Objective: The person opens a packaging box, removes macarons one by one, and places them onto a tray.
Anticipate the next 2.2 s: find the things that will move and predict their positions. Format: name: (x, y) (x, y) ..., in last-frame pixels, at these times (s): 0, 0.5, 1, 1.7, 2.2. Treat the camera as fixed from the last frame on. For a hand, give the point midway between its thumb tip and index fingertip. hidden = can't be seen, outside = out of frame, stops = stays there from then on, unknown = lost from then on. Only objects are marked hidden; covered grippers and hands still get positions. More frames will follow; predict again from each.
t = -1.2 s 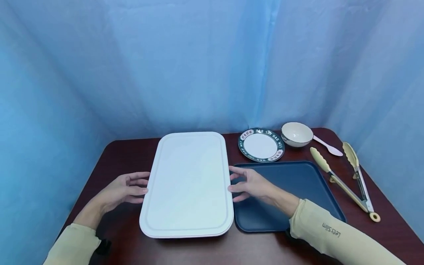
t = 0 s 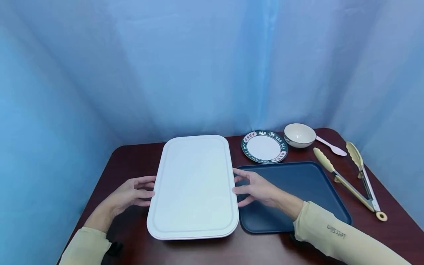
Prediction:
white rectangular box lid: (194, 185) (193, 184) (193, 184) (187, 182) (159, 172)
left hand: (161, 184) (161, 184) (160, 184) (151, 180) (122, 171)
right hand: (234, 178) (234, 177) (234, 176) (229, 175) (205, 164)

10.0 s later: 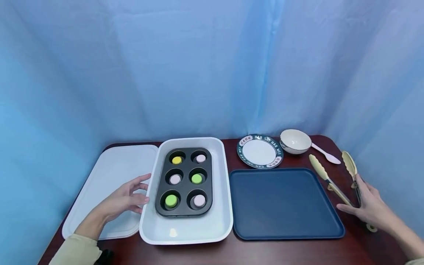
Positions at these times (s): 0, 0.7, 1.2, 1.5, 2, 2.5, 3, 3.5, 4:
metal tongs with yellow tips: (346, 188) (346, 188) (344, 187) (343, 187) (341, 185) (332, 165) (282, 158) (247, 155) (221, 153)
right hand: (349, 186) (351, 190) (352, 192) (353, 191) (357, 187) (349, 171) (304, 163) (265, 161) (240, 157)

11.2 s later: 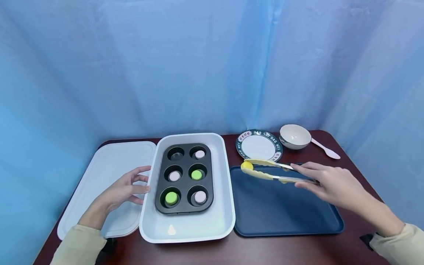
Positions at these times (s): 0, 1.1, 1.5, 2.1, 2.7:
metal tongs with yellow tips: hidden (278, 179) (277, 179) (279, 170) (254, 151)

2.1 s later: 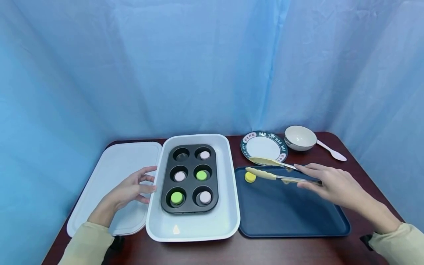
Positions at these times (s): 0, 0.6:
metal tongs with yellow tips: (284, 172) (259, 152)
right hand: (299, 175) (276, 156)

